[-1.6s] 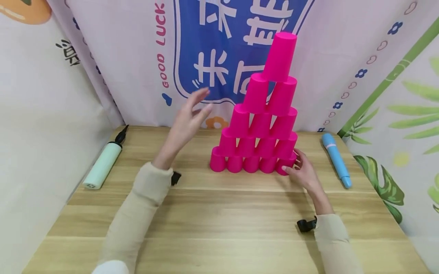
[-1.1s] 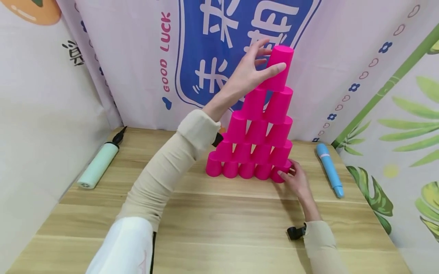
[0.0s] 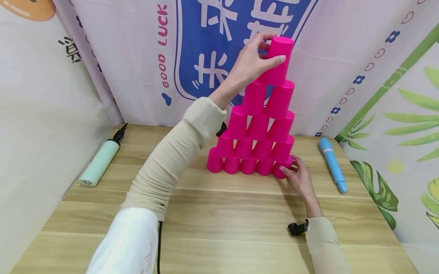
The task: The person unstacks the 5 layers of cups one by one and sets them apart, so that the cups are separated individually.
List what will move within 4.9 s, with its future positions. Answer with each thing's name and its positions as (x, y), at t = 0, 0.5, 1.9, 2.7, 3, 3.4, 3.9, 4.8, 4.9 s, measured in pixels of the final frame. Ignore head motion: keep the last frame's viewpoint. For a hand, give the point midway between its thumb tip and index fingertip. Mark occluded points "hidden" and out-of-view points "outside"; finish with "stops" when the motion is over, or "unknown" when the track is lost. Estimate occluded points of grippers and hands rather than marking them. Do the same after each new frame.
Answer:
pink plastic cup: (278, 61) (231, 42) (188, 120) (187, 138) (188, 139) (190, 140) (208, 137) stops
left hand: (272, 50) (223, 33) (178, 113) (178, 133) (179, 133) (178, 134) (208, 99) (252, 89) (251, 90)

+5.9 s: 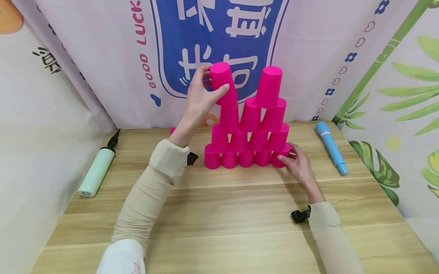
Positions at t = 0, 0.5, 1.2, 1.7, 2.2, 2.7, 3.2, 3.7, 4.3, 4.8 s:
pink plastic cup: (224, 84) (206, 89) (189, 111) (194, 123) (199, 128) (200, 127) (198, 129) stops
left hand: (216, 78) (198, 84) (180, 106) (186, 119) (191, 122) (192, 123) (190, 126) (189, 124) (211, 76) (260, 73)

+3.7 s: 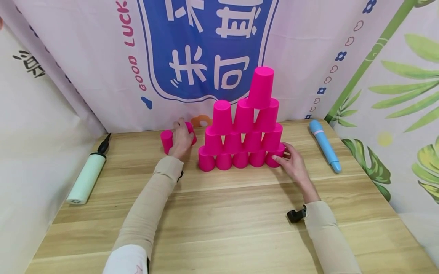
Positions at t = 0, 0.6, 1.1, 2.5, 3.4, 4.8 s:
pink plastic cup: (261, 88) (261, 88) (261, 87) (255, 83) (228, 80) (180, 90)
left hand: (182, 126) (202, 77) (251, 73) (249, 79) (221, 76) (172, 85)

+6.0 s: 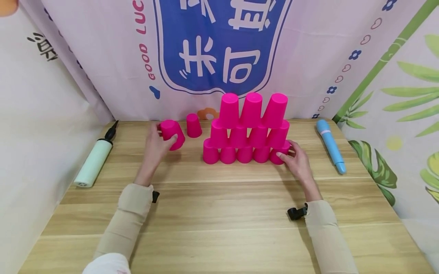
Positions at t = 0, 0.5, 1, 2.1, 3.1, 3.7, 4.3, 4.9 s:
pink plastic cup: (229, 110) (229, 110) (229, 110) (229, 110) (226, 108) (204, 107) (172, 112) (152, 120)
left hand: (164, 129) (165, 136) (166, 135) (181, 112) (219, 102) (197, 102) (165, 106) (144, 114)

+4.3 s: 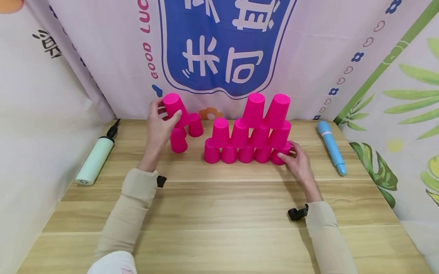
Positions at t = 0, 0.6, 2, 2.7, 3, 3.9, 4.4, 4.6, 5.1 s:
pink plastic cup: (176, 110) (156, 118) (160, 131) (163, 130) (171, 129) stops
pink plastic cup: (254, 110) (254, 110) (254, 110) (254, 110) (254, 110) (254, 109) (252, 110) (246, 107) (231, 106)
left hand: (168, 105) (147, 113) (151, 126) (152, 126) (152, 109) (250, 105) (247, 105) (241, 103) (225, 101)

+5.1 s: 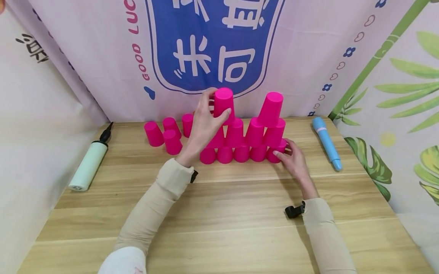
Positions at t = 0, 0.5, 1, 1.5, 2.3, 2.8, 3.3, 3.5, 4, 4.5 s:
pink plastic cup: (224, 106) (206, 105) (188, 112) (155, 120) (150, 141) (154, 144) stops
left hand: (217, 101) (199, 101) (180, 107) (148, 114) (140, 136) (145, 139) (144, 139) (139, 130) (237, 103) (266, 102)

